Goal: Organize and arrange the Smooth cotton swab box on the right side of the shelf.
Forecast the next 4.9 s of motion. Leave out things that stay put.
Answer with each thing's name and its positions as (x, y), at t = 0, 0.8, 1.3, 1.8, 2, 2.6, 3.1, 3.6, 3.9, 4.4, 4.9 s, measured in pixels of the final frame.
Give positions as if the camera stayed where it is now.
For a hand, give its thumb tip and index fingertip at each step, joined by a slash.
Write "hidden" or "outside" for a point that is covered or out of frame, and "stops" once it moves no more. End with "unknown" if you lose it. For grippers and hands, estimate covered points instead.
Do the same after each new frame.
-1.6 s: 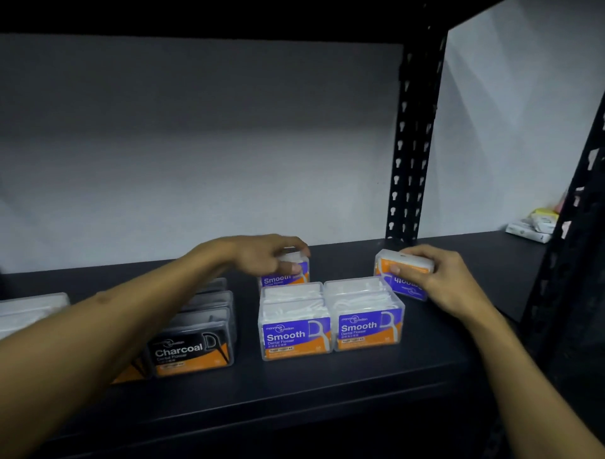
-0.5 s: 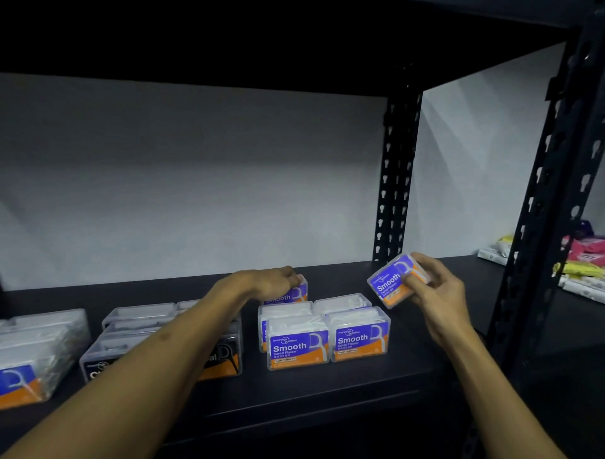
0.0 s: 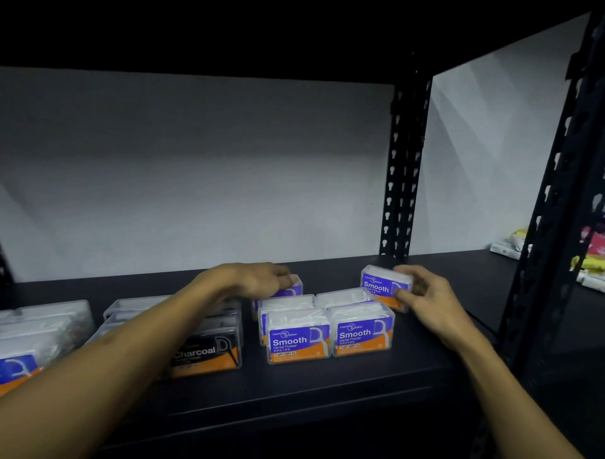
purple Smooth box: (387, 287) (368, 286) (341, 292) (343, 291) (343, 291) (343, 290) (342, 288) (344, 290) (344, 290) (351, 293) (383, 298)
block of purple Smooth boxes: (328, 330) (328, 330) (328, 330) (328, 330) (331, 330) (333, 330) (332, 330) (332, 332) (333, 331) (343, 331) (377, 337)
left hand: (296, 276)/(293, 279) (315, 282)/(306, 287) (316, 283)/(307, 293) (308, 279)/(294, 288) (301, 293)/(277, 279) (299, 296)/(266, 275) (298, 294)/(271, 275) (334, 287)/(313, 257) (332, 305)/(312, 272) (340, 306)/(321, 286) (377, 312)/(349, 287)
right hand: (396, 291)/(394, 270) (381, 274)/(373, 264) (361, 276)/(342, 284) (377, 283)/(359, 263) (373, 273)/(353, 274) (356, 286)/(358, 260) (352, 287)/(359, 264) (359, 319)/(360, 257) (344, 330)/(343, 266) (351, 342)/(349, 279) (391, 348)/(380, 282)

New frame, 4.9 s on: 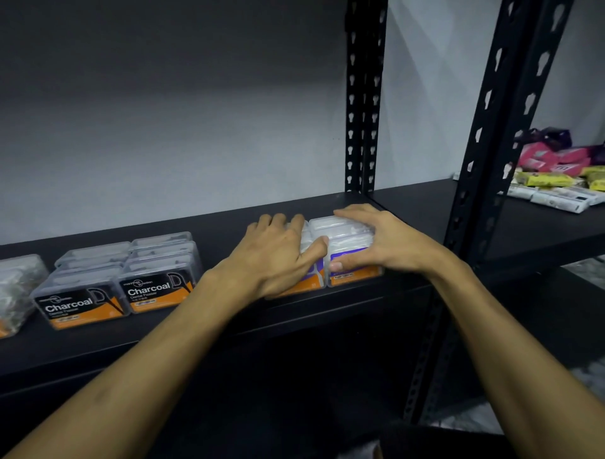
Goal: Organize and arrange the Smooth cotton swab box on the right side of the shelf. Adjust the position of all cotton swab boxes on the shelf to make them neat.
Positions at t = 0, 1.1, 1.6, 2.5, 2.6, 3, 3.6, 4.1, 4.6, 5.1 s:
left hand: (323, 237)/(302, 219) (256, 204)/(250, 199) (272, 241)/(281, 237) (276, 238)/(277, 234) (276, 238)/(276, 234) (277, 238)/(276, 234) (282, 229)/(252, 227) (220, 232)/(211, 210) (77, 249)/(74, 229) (110, 258)/(118, 242)
right hand: (335, 267)/(332, 212) (365, 191)/(362, 190) (352, 199)/(342, 217) (362, 201)/(350, 213) (362, 202)/(348, 217) (361, 203)/(348, 218) (367, 195)/(355, 208) (313, 211)/(332, 184) (152, 256)/(174, 209) (137, 261)/(160, 235)

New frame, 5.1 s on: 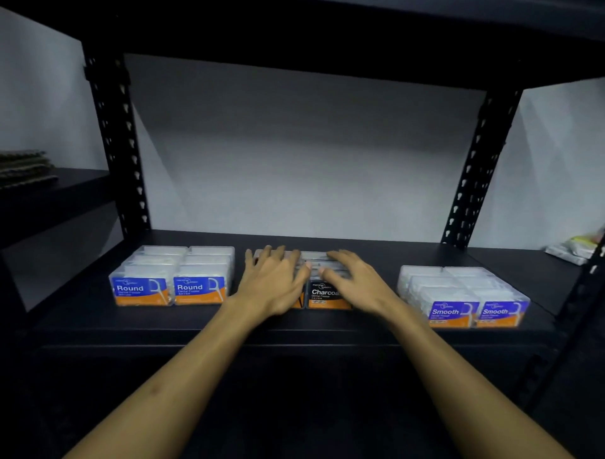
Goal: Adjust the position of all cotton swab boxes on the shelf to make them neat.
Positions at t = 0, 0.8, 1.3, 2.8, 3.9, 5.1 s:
block of black Charcoal boxes: (305, 281) (305, 283) (313, 286) (328, 296) stops
left hand: (306, 263)/(297, 251) (290, 263)/(283, 257) (294, 264)/(287, 269) (288, 258)/(296, 263) (292, 273)/(307, 273) (290, 271)/(282, 254)
right hand: (323, 270)/(328, 253) (316, 272)/(325, 256) (322, 274)/(332, 260) (378, 257)/(368, 268) (377, 257)/(362, 259) (368, 259)/(367, 256)

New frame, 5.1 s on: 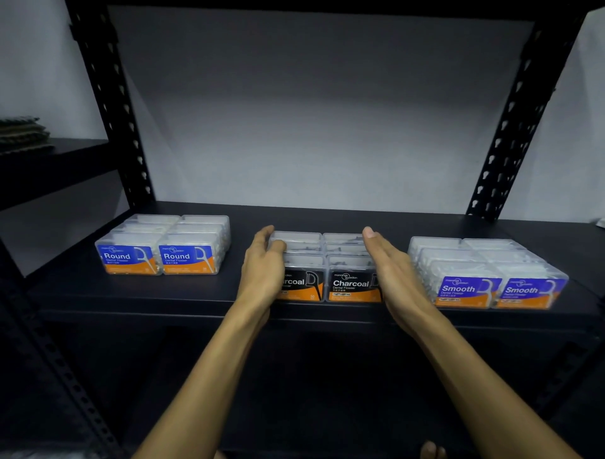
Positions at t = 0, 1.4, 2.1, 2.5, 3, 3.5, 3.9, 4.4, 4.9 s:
left hand: (280, 241)/(275, 224) (320, 287)/(305, 223) (317, 290)/(304, 224) (317, 291)/(306, 224) (321, 292)/(304, 227) (269, 202)/(263, 184) (157, 193)/(158, 179) (121, 211)/(111, 198) (124, 219)/(131, 211)
right hand: (367, 227)/(370, 226) (331, 302)/(333, 227) (330, 303)/(332, 227) (330, 304)/(333, 226) (328, 305)/(333, 225) (283, 226)/(305, 187) (209, 209)/(240, 181) (177, 216)/(216, 195) (195, 222)/(228, 212)

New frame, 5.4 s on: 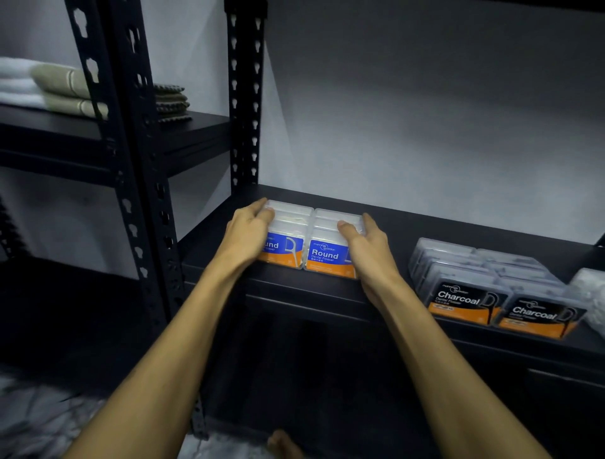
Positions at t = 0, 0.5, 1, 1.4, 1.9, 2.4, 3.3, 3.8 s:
block of blue Round boxes: (307, 239) (308, 250) (309, 252) stops
left hand: (271, 207)/(267, 200) (268, 214)/(264, 205) (267, 217)/(263, 206) (275, 194)/(276, 204) (300, 234)/(303, 200) (300, 233)/(303, 211) (303, 230)/(301, 211) (306, 233)/(305, 211)
right hand: (341, 220)/(357, 211) (344, 228)/(366, 218) (345, 230)/(367, 219) (354, 216)/(377, 213) (318, 254)/(333, 194) (312, 267)/(329, 213) stops

